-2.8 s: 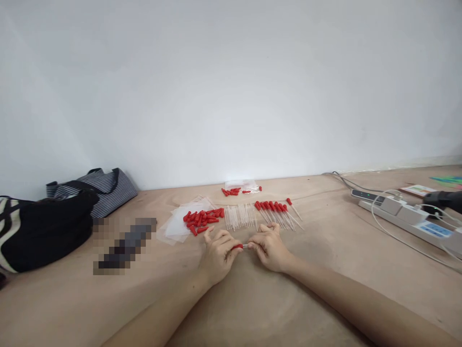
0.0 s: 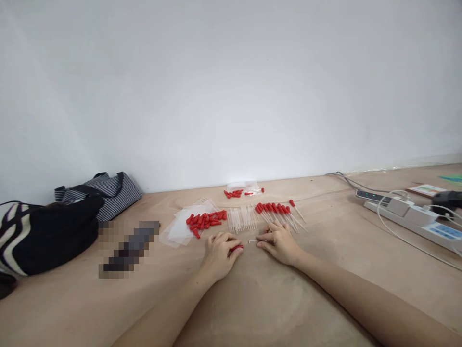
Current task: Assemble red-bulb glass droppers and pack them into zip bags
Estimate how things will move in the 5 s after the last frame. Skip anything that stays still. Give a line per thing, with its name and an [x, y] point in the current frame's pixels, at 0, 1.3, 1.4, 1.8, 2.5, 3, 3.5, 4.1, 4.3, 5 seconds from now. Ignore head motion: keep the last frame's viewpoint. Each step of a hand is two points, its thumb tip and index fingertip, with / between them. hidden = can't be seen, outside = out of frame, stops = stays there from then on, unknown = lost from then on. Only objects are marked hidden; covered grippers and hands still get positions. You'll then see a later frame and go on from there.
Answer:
red rubber bulb: [238, 248] [239, 249] [240, 249] [238, 251] [234, 248] [252, 209] stops
glass dropper tube: [256, 241] [252, 248] [252, 249] [251, 248] [251, 246] [262, 218] [261, 218] hidden hidden hidden
left hand: [241, 248]/[244, 246] [243, 249]/[244, 252] [243, 250]/[245, 253] [244, 251]/[245, 255] [240, 248]/[241, 250] [218, 233]/[216, 226] [214, 232]/[212, 231] [209, 231]/[205, 228] [209, 231]/[203, 233] [207, 226]/[205, 225]
right hand: [259, 243]/[257, 241] [255, 247]/[255, 252] [254, 247]/[255, 252] [251, 247]/[251, 255] [258, 244]/[257, 249] [265, 222]/[264, 228] [260, 216]/[264, 222] [256, 210]/[260, 217] [258, 211]/[260, 216] [271, 233]/[274, 240]

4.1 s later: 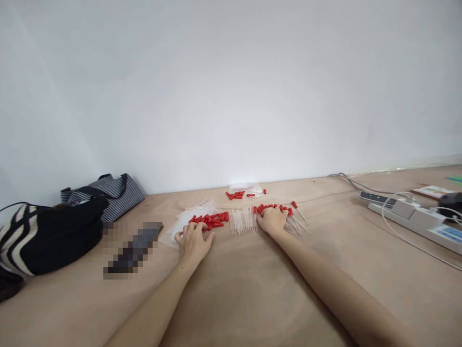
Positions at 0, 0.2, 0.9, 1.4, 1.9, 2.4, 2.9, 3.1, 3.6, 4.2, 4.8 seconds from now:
red rubber bulb: hidden hidden hidden [220, 234] [232, 247] [235, 241] [234, 245] [235, 247] [234, 244] [237, 249] [239, 250]
glass dropper tube: hidden hidden [269, 233] [255, 245] [254, 242] [253, 238] [252, 242] [253, 244] [253, 242] [254, 246] [253, 248]
left hand: [212, 233]/[207, 230] [211, 233]/[205, 234] [209, 227]/[207, 227] [214, 237]/[214, 239] [234, 251]/[234, 241] [235, 242]/[238, 242] [239, 243]/[241, 245] [240, 245]/[242, 246] [240, 243]/[242, 243] [244, 248]/[244, 249] [246, 251]/[247, 251]
right hand: [258, 211]/[263, 219] [260, 212]/[262, 217] [274, 235]/[276, 241] [266, 247]/[268, 246] [261, 241]/[261, 243] [266, 240]/[254, 239] [260, 243]/[252, 245] [260, 244]/[252, 247] [260, 243]/[254, 248] [258, 244]/[257, 253] [257, 245]/[260, 257]

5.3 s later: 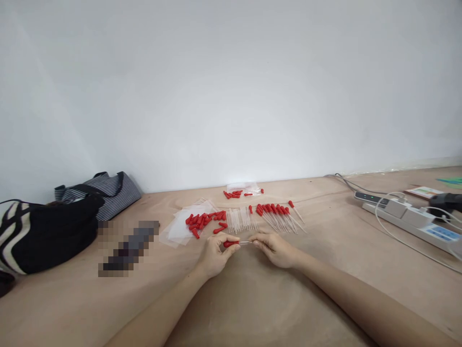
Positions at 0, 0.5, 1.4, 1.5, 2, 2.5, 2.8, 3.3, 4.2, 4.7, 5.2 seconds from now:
red rubber bulb: [230, 244] [257, 210] hidden hidden hidden hidden hidden hidden hidden hidden hidden
glass dropper tube: [249, 242] [266, 219] hidden hidden hidden hidden hidden hidden hidden hidden hidden
red rubber bulb: [217, 230] [217, 230] [217, 230] [217, 230] [228, 237] [232, 243] [236, 253] [235, 249] [233, 248] [236, 252] [236, 256]
glass dropper tube: hidden hidden hidden hidden hidden [259, 214] [260, 246] [256, 243] [252, 248] [253, 250] [252, 253]
left hand: [239, 246]/[240, 242] [216, 233]/[216, 226] [216, 233]/[215, 229] [215, 232]/[216, 230] [225, 239]/[226, 237] [230, 246]/[231, 245] [234, 256]/[236, 254] [238, 250]/[241, 252] [238, 249]/[240, 250] [242, 252]/[241, 255] [243, 256]/[243, 260]
right hand: [254, 242]/[250, 249] [268, 220]/[265, 221] [258, 217]/[259, 221] [257, 216]/[260, 220] [254, 213]/[258, 218] [263, 217]/[266, 226] [271, 246]/[275, 251] [262, 242]/[261, 245] [255, 250]/[252, 253] [257, 249]/[254, 253] [255, 249]/[261, 263]

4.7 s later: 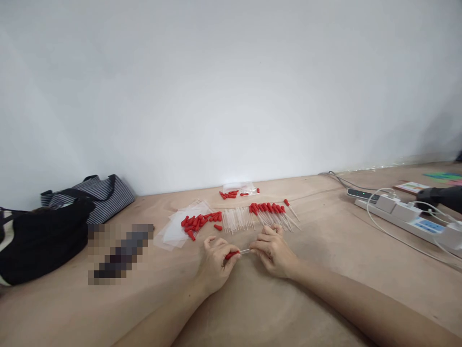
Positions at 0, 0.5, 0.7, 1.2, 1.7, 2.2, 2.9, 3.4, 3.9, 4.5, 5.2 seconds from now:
red rubber bulb: [232, 254] [233, 257] [233, 258] [232, 259] [231, 253] [254, 211] hidden hidden hidden hidden hidden
glass dropper tube: [249, 251] [248, 254] [247, 254] [246, 256] [247, 253] [262, 220] hidden hidden hidden hidden hidden
red rubber bulb: [217, 227] [217, 227] [217, 227] [217, 227] [217, 227] [217, 227] [216, 230] [216, 233] [226, 240] [231, 249] [232, 243]
left hand: [238, 253]/[238, 256] [239, 257]/[239, 261] [240, 258]/[240, 262] [240, 259]/[240, 261] [236, 253]/[237, 249] [213, 239]/[213, 234] [214, 234]/[217, 230] [215, 234]/[218, 233] [227, 243]/[228, 240] [234, 252]/[237, 245] [233, 245]/[236, 247]
right hand: [253, 249]/[250, 253] [251, 250]/[258, 263] [250, 250]/[255, 264] [247, 250]/[253, 266] [253, 253]/[255, 257] [265, 214]/[266, 222] [252, 215]/[255, 220] [255, 217]/[254, 221] [252, 216]/[254, 220] [261, 246]/[261, 246] [255, 243]/[255, 247]

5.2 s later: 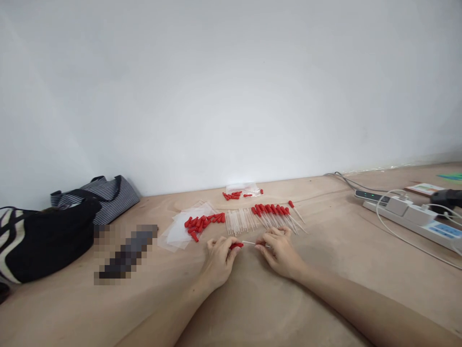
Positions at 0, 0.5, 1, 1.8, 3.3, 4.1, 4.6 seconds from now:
red rubber bulb: [236, 245] [235, 243] [235, 247] [238, 256] [254, 209] hidden hidden
glass dropper tube: [253, 244] [252, 245] [251, 249] [252, 254] [260, 219] hidden hidden
red rubber bulb: hidden hidden hidden hidden hidden [197, 235] [229, 246]
left hand: [237, 247]/[240, 248] [236, 245]/[240, 247] [239, 246]/[241, 248] [244, 256]/[245, 260] [198, 235]/[205, 236] [194, 240]/[199, 237] [225, 252]/[232, 244]
right hand: [260, 245]/[259, 250] [257, 249]/[253, 250] [257, 253]/[253, 255] [256, 251]/[258, 262] [258, 219]/[257, 220] [255, 218]/[257, 221] [256, 213]/[259, 220]

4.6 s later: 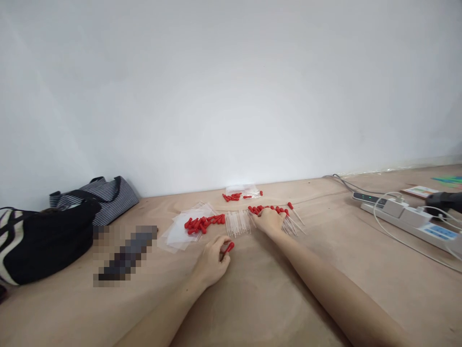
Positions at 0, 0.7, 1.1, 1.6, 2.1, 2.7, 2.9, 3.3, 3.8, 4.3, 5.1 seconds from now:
red rubber bulb: [230, 248] [231, 250] [238, 249] [236, 247] [236, 251] [239, 257] [238, 258] [239, 261] [241, 254] [241, 229] [249, 208]
glass dropper tube: hidden [259, 250] [258, 250] [254, 247] [253, 251] [254, 254] [253, 256] [254, 258] [255, 253] [255, 237] [255, 219]
left hand: [225, 253]/[232, 246] [229, 249]/[233, 252] [238, 251]/[243, 247] [241, 248]/[243, 249] [243, 251]/[243, 254] [247, 257]/[245, 262] [246, 258]/[245, 263] [247, 260]/[246, 264] [246, 255]/[245, 257] [230, 241]/[229, 229] [207, 234]/[208, 233]
right hand: [256, 215]/[259, 222] [270, 250]/[270, 250] [262, 248]/[261, 250] [259, 249]/[258, 252] [259, 253]/[255, 256] [260, 253]/[259, 259] [259, 253]/[260, 263] [257, 253]/[259, 266] [258, 247]/[260, 259] [262, 241]/[259, 244] [256, 218]/[256, 223]

